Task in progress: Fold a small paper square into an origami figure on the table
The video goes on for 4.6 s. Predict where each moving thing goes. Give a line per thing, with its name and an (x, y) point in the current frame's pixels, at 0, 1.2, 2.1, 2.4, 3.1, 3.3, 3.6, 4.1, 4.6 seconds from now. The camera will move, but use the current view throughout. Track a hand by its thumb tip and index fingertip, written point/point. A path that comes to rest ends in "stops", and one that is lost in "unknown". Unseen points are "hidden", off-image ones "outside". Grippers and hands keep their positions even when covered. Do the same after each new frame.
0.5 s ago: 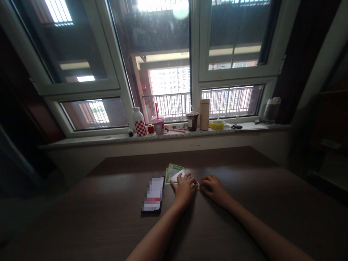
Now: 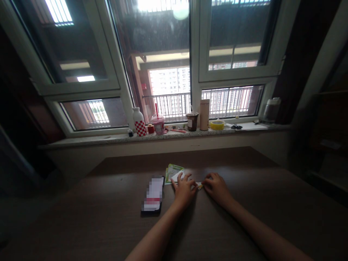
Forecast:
right hand: (205, 184)/(202, 185) (203, 187)/(201, 189) (202, 190)/(199, 191) (201, 189)/(199, 191) (200, 186)/(198, 187) (202, 185)/(199, 186) (202, 189)/(199, 189) stops

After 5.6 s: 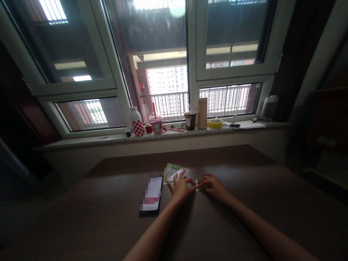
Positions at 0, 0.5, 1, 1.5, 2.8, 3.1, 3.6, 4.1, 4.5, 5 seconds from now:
right hand: (200, 188)/(197, 188) (199, 188)/(197, 188) (199, 184)/(197, 184) (200, 186)/(199, 184) (200, 184)/(198, 182) (200, 183)/(197, 181) (201, 184)/(199, 183) (200, 184)/(198, 183) (200, 183)/(197, 181) (201, 181)/(197, 178)

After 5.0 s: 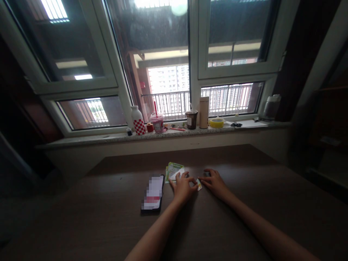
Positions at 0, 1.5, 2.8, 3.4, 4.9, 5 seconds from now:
right hand: (202, 181)/(198, 178) (200, 181)/(199, 180) stops

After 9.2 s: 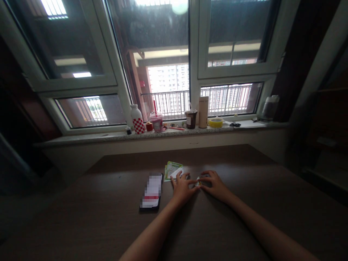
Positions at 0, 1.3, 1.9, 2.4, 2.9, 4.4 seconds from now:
small folded origami paper: (198, 183) (198, 181) (197, 188) stops
left hand: (200, 188)/(198, 183) (195, 179)/(195, 179) (195, 184)/(194, 184) (195, 185)/(196, 184) (195, 185)/(196, 182) (192, 188)/(195, 188)
right hand: (200, 186)/(197, 181) (201, 178)/(200, 179) (199, 186)/(199, 183) (199, 185)/(197, 182) (199, 185)/(197, 182) (199, 186)/(196, 188)

